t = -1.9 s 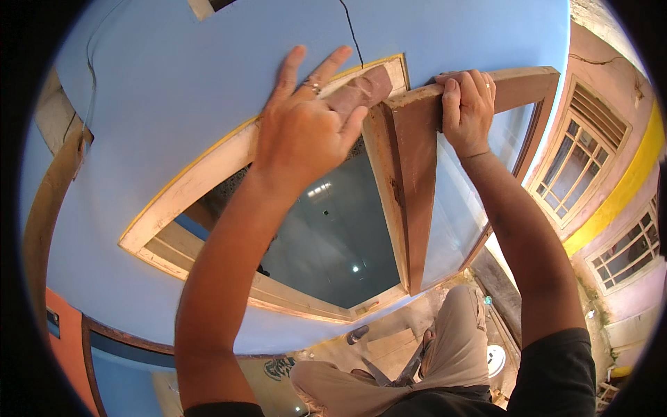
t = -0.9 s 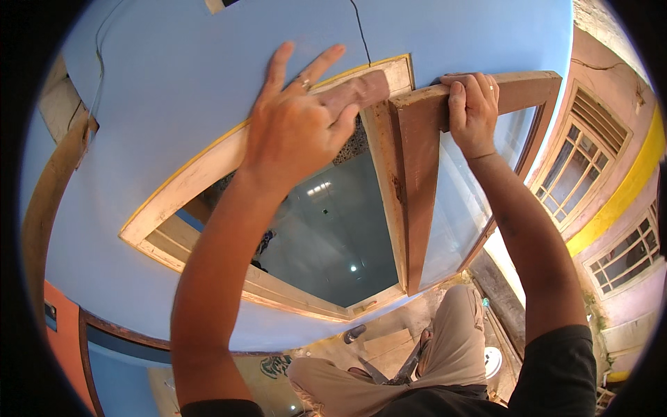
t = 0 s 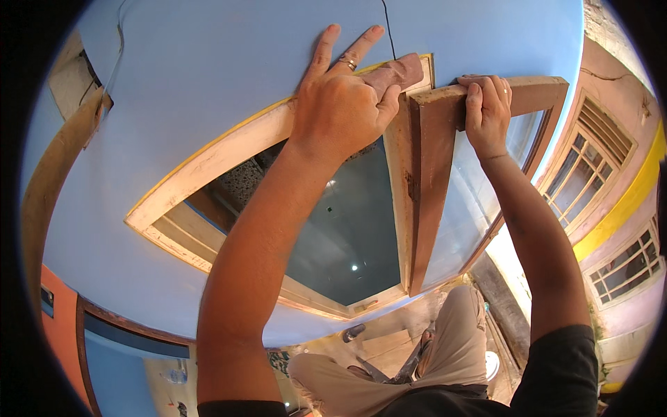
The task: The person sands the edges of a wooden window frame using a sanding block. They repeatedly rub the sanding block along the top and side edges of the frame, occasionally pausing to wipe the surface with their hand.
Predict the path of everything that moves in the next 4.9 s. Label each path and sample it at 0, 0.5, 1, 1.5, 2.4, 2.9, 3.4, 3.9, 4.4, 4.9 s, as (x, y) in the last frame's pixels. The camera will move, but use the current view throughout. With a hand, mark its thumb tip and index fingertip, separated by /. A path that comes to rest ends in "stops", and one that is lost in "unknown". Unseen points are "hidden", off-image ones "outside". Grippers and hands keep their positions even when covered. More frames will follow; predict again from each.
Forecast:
reddish-brown sanding block: (393, 76) (375, 81) (378, 79) (256, 131) (285, 116) (362, 84) (265, 127) (288, 115) (361, 85) (227, 151)
brown wooden window sash with glass pane: (475, 183) (477, 185) (474, 189) (481, 196) (478, 197) (474, 194) (476, 193) (472, 192) (474, 192) (476, 204)
left hand: (387, 91)/(392, 71) (365, 93)/(370, 76) (374, 92)/(377, 73) (251, 144)/(260, 123) (275, 128)/(284, 108) (358, 97)/(359, 79) (263, 139)/(272, 119) (277, 128)/(284, 106) (357, 96)/(360, 82) (226, 165)/(231, 144)

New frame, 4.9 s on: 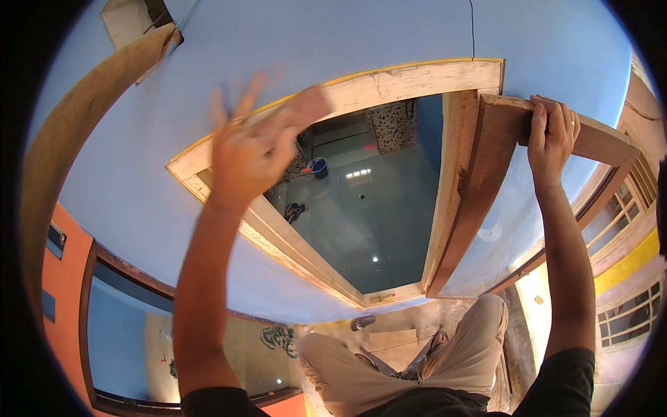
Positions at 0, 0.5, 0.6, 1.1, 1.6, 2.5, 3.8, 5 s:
reddish-brown sanding block: (295, 114) (410, 78) (441, 74) (295, 111) (461, 70) (481, 72) (261, 123) (254, 130)
brown wooden window sash with glass pane: (522, 211) (521, 208) (521, 208) (520, 208) (524, 215) (529, 213) (511, 208) (499, 207)
left hand: (292, 127)/(300, 107) (402, 89)/(408, 75) (432, 84)/(435, 72) (287, 124)/(294, 107) (452, 86)/(448, 74) (470, 85)/(476, 61) (253, 136)/(263, 119) (254, 139)/(264, 125)
right hand: (541, 105)/(536, 101) (537, 101)/(531, 99) (537, 102)/(533, 98) (537, 103)/(534, 100) (534, 103)/(534, 104) (532, 105)/(533, 105) (517, 103)/(519, 97) outside

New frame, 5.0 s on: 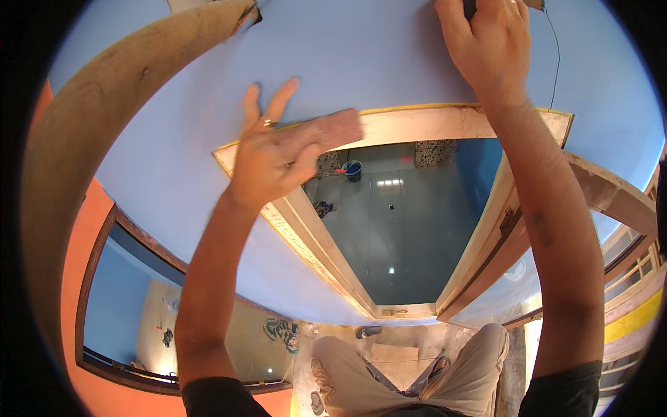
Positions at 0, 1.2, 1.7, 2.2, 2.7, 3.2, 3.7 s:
reddish-brown sanding block: (323, 133) (303, 137) (292, 140) (400, 123) (347, 136) (269, 150) (332, 136)
left hand: (321, 143)/(335, 130) (301, 148)/(312, 139) (285, 152)/(297, 138) (381, 139)/(393, 122) (333, 146)/(343, 132) (262, 160)/(273, 149) (320, 147)/(326, 134)
right hand: outside (468, 2)/outside (473, 7)/outside (476, 9)/outside (482, 6)/outside (477, 9)/outside (477, 13)/outside

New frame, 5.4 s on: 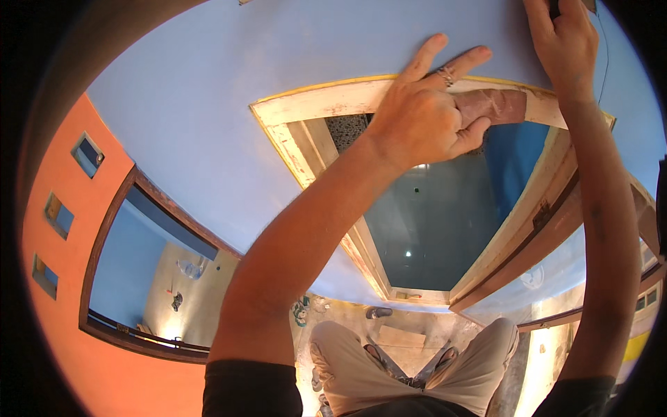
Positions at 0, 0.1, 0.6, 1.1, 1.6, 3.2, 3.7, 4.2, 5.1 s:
reddish-brown sanding block: (490, 107) (455, 107) (396, 96) (348, 115) (465, 107) (285, 126) (318, 115) (374, 106) (370, 116)
left hand: (471, 123)/(479, 101) (435, 122)/(440, 103) (390, 119)/(388, 94) (367, 133)/(361, 109) (442, 127)/(445, 94) (295, 141)/(293, 122) (323, 132)/(322, 117) (357, 124)/(359, 109) (347, 136)/(354, 115)

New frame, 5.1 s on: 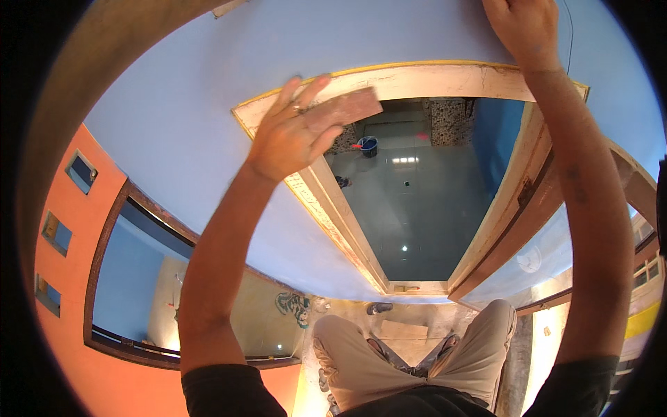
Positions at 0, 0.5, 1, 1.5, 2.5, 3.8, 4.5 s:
reddish-brown sanding block: (343, 111) (288, 119) (319, 110) (336, 109) (376, 97) (382, 324) (388, 324)
left hand: (323, 131)/(328, 111) (295, 129)/(299, 117) (325, 122)/(329, 107) (333, 126)/(342, 108) (372, 114)/(379, 97) (380, 320)/(388, 322) (386, 320)/(392, 318)
right hand: outside outside outside outside outside (432, 134)/(447, 87) (402, 129)/(400, 82)

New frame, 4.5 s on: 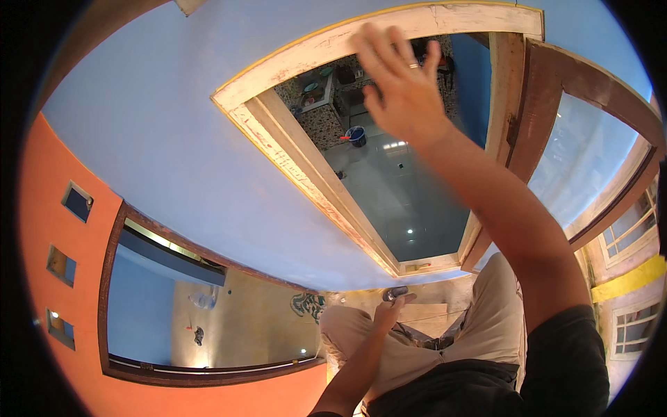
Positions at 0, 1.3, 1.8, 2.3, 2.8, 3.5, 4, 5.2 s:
reddish-brown sanding block: (403, 300) (408, 302) (412, 302) (405, 305) (402, 305) (405, 305) (406, 304) (397, 42)
left hand: (401, 296)/(407, 294) (409, 299)/(411, 301) (411, 298)/(416, 300) (405, 300)/(408, 302) (404, 301)/(402, 305) (407, 300)/(405, 306) (406, 299)/(407, 302) (393, 61)/(400, 37)
right hand: (375, 85)/(360, 39) (354, 90)/(311, 64) (464, 60)/(446, 16) (441, 59)/(454, 6) (456, 65)/(471, 18) (454, 83)/(465, 32) (431, 95)/(429, 41) outside

